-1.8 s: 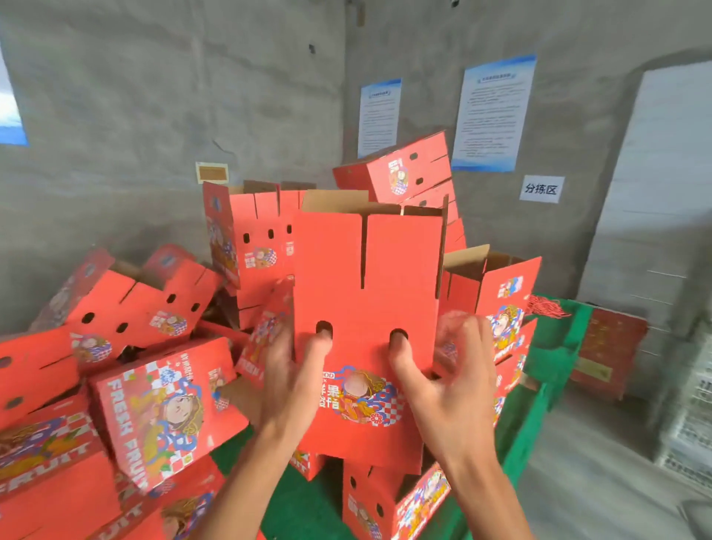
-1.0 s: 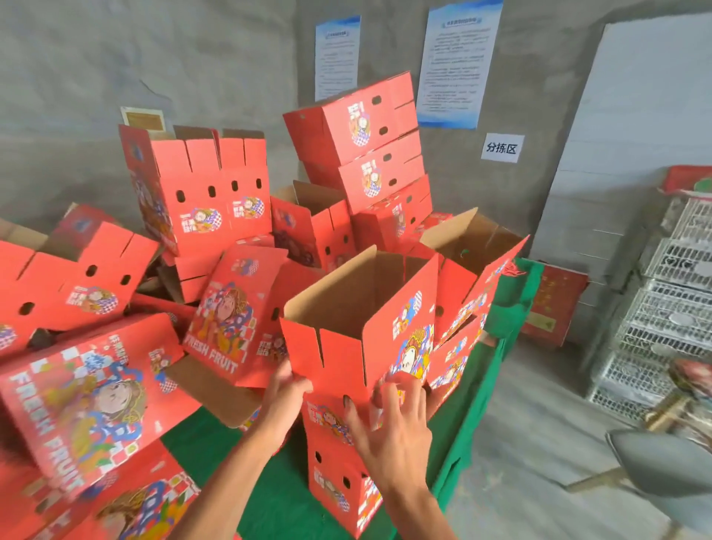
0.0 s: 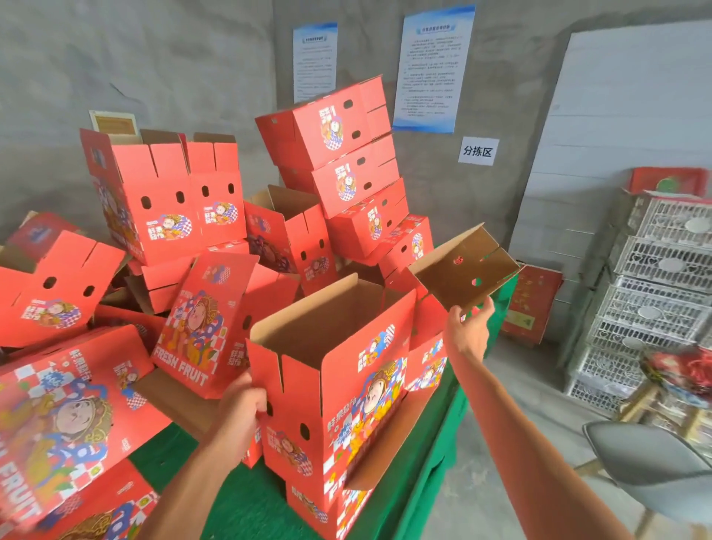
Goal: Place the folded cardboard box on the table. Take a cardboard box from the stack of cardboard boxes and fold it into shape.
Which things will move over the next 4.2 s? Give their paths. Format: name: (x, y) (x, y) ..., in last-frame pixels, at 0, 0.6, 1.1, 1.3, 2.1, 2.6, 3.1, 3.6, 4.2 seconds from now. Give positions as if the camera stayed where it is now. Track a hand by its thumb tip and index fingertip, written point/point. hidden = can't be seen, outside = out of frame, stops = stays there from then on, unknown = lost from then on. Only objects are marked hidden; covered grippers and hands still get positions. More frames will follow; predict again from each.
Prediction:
red cardboard fruit box: (334, 384) (331, 386) (336, 386) (336, 384) (337, 381) (347, 377) stops
red cardboard fruit box: (456, 284) (417, 258) (427, 262) (422, 260) (414, 265) (413, 269) hidden hidden hidden
left hand: (262, 414)/(278, 386) (270, 343)/(258, 330) (286, 335)/(263, 319) (289, 336)/(264, 321) (283, 332)/(256, 315) (169, 371)/(131, 341) outside outside outside
right hand: (456, 310)/(483, 299) (431, 255)/(451, 252) (442, 279)/(463, 264) (445, 264)/(468, 247) (429, 239)/(442, 239) (216, 329)/(215, 322) outside outside outside

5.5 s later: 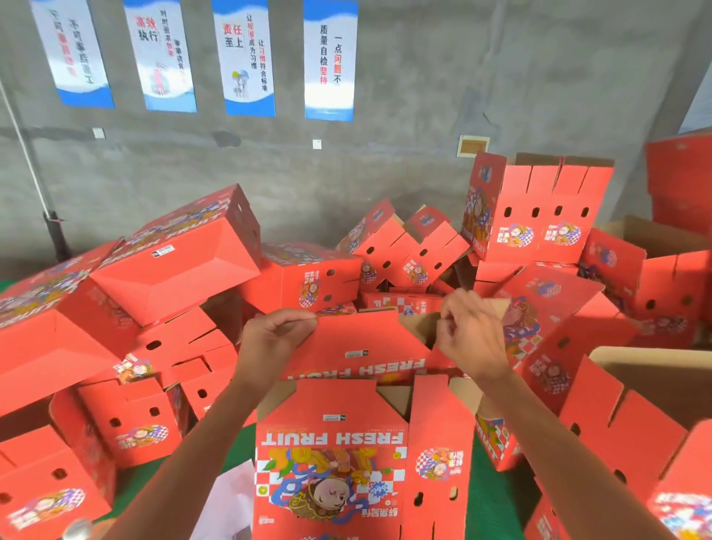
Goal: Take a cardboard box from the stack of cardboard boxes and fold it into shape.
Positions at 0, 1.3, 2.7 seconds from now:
red cardboard fruit box: (362, 347) (375, 352) (450, 478)
left hand: (312, 326)/(315, 322) (290, 246)/(295, 243) (435, 435)/(410, 432)
right hand: (452, 322)/(450, 323) (416, 286)/(446, 286) (556, 393)/(541, 420)

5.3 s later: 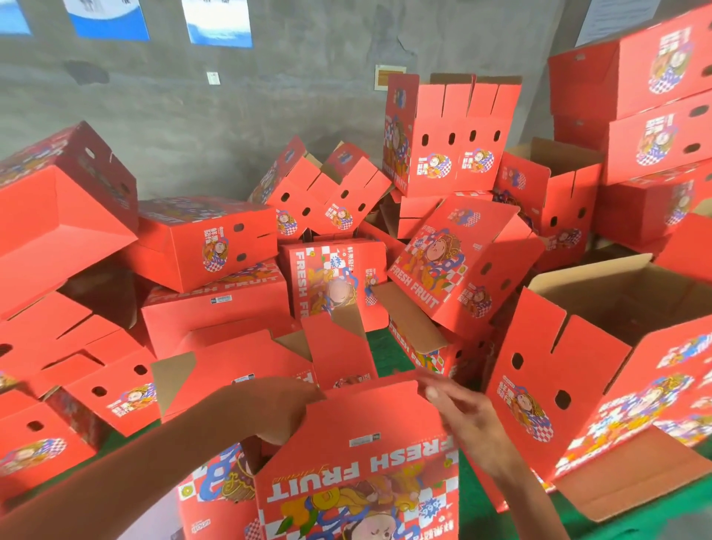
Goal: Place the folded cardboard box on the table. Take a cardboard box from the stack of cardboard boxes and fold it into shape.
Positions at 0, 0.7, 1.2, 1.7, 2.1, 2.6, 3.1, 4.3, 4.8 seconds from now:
red cardboard fruit box: (358, 462) (356, 478) (359, 497) (363, 505) (365, 500) (366, 508) (371, 490) (264, 292) (230, 221)
left hand: (306, 420)/(331, 405) (177, 342)/(238, 388) (293, 430)/(299, 416) (310, 429)/(297, 437) (318, 433)/(335, 415) (351, 466)/(355, 441) (357, 512)/(344, 410) (214, 337)/(248, 344) unknown
right hand: (425, 387)/(410, 382) (412, 403)/(408, 380) (419, 411)/(413, 406) (445, 431)/(453, 470) (425, 435)/(413, 415) (388, 510)/(393, 458) (426, 410)/(438, 387) (277, 208)/(290, 201) unknown

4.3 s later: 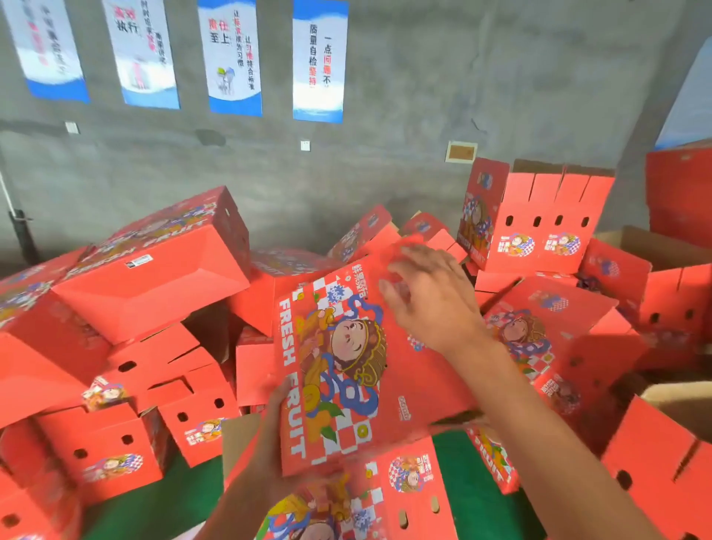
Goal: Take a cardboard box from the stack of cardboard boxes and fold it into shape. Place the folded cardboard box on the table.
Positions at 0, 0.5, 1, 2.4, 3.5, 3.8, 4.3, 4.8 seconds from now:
red cardboard fruit box: (367, 356) (354, 292) (338, 211) (288, 197) (295, 209) stops
red cardboard fruit box: hidden hidden hidden hidden (336, 507) (340, 466) (366, 454) (385, 427)

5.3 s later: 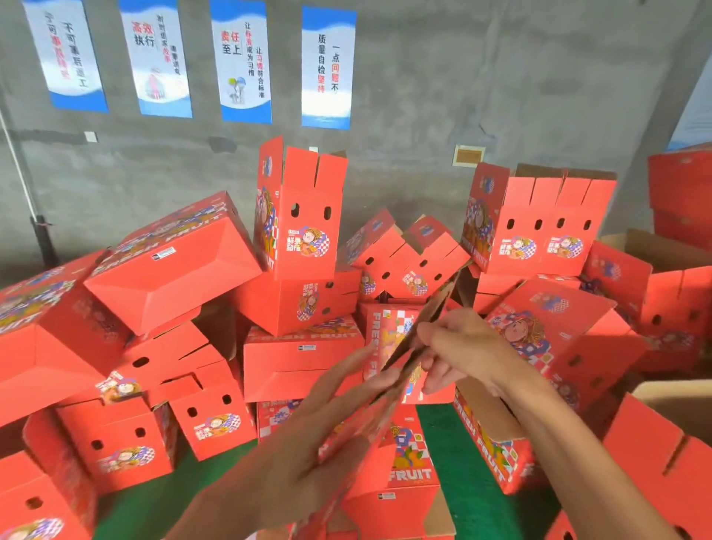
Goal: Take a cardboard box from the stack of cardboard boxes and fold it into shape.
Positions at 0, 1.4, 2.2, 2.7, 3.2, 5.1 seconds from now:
red cardboard fruit box: (373, 412) (348, 479) (333, 483) (332, 486) (336, 494) (292, 224)
left hand: (366, 431)/(386, 369) (295, 437)/(280, 411) (288, 433)/(296, 373) (287, 403)/(301, 402) (324, 458)/(295, 404) (225, 308)/(222, 238)
right hand: (422, 332)/(414, 352) (354, 441)/(393, 443) (411, 400)/(411, 370) (394, 409)/(394, 414) (360, 442)/(401, 390) (290, 307)/(266, 219)

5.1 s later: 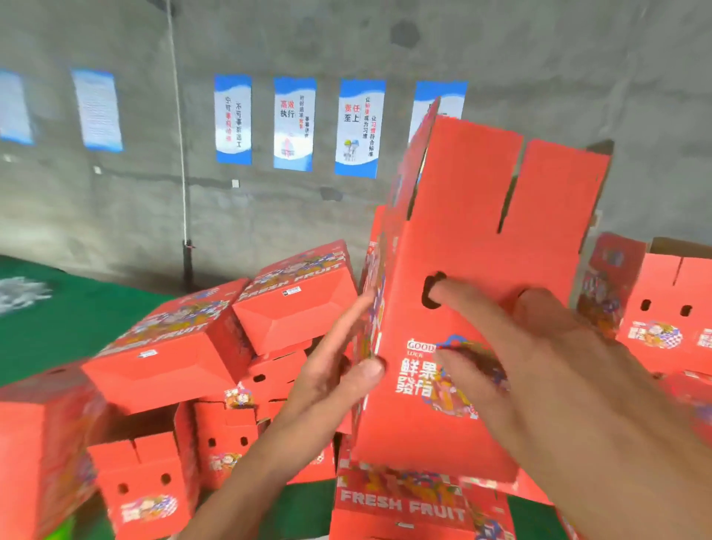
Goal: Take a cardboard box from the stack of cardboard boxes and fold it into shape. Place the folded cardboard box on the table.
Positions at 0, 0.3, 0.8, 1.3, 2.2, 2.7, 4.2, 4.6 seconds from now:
red cardboard fruit box: (473, 306) (244, 258) outside outside outside hidden hidden hidden
flat red cardboard fruit box: (489, 518) (489, 518) (489, 518) (489, 518) (489, 518) (489, 518) outside outside
red cardboard fruit box: (403, 499) (403, 499) (403, 499) (403, 499) (403, 499) (403, 499) (405, 488) (415, 489)
left hand: (384, 357)/(374, 295) (220, 352)/(180, 277) outside outside (106, 304)/(112, 281) (359, 438)/(362, 407) outside (428, 531)/(467, 524)
right hand: (441, 367)/(428, 290) (229, 331)/(215, 253) outside outside (124, 313)/(132, 301) (388, 425)/(392, 414) outside outside

